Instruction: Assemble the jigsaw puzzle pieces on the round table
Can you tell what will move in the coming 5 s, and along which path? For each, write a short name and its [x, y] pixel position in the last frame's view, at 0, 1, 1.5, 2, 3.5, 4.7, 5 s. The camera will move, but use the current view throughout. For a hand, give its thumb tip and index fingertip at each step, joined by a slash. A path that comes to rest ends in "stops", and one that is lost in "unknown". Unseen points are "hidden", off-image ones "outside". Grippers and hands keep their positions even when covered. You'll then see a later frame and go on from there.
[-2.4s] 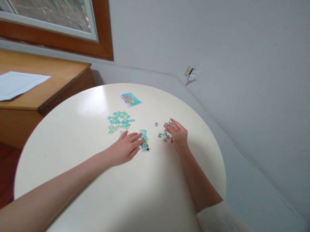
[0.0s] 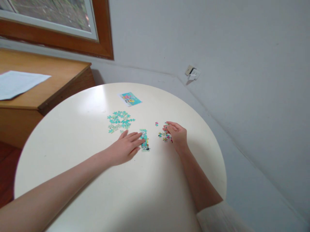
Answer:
small yellow, white and black jigsaw piece: [165, 127] [165, 127] [165, 127] [165, 127] [155, 136] stops
right hand: [166, 126]/[166, 123] [166, 124]/[166, 123] [167, 124]/[166, 123] [166, 125]/[165, 124] [155, 134]/[153, 133] [156, 134]/[153, 135] [157, 133]/[154, 133]

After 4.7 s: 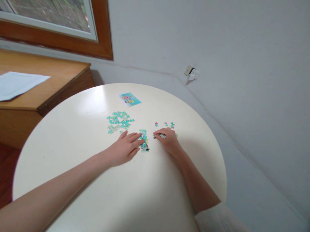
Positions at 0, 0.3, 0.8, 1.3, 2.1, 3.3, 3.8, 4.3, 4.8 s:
right hand: [156, 135]/[153, 135] [157, 133]/[154, 133] [160, 131]/[156, 131] [167, 128]/[163, 126] [171, 129]/[166, 127] [168, 131]/[165, 129] [169, 131]/[165, 129] [166, 132]/[163, 132] [166, 132]/[163, 133]

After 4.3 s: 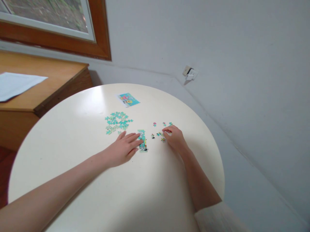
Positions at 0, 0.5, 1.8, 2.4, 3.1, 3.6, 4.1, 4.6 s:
right hand: [165, 132]/[162, 132] [165, 132]/[162, 133] [164, 133]/[164, 133] [164, 133]/[164, 132] [163, 133]/[162, 133] [160, 133]/[159, 133] stops

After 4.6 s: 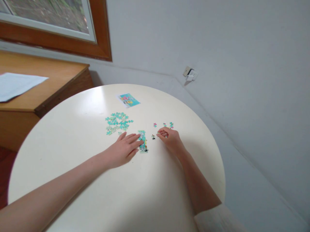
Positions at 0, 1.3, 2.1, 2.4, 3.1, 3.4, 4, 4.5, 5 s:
right hand: [158, 134]/[158, 134] [151, 137]/[149, 137] [154, 136]/[151, 135] [154, 136]/[150, 134] [154, 137]/[150, 133] [154, 137]/[150, 134] [153, 138]/[149, 134] [151, 140]/[148, 137] [150, 141]/[147, 138]

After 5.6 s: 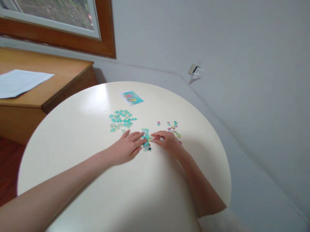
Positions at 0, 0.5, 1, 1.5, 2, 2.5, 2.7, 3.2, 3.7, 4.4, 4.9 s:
right hand: [153, 140]/[150, 137] [153, 140]/[150, 137] [153, 140]/[150, 137] [153, 140]/[150, 138] [152, 140]/[150, 138] [153, 140]/[150, 139] [153, 140]/[150, 139] [153, 140]/[152, 142] stops

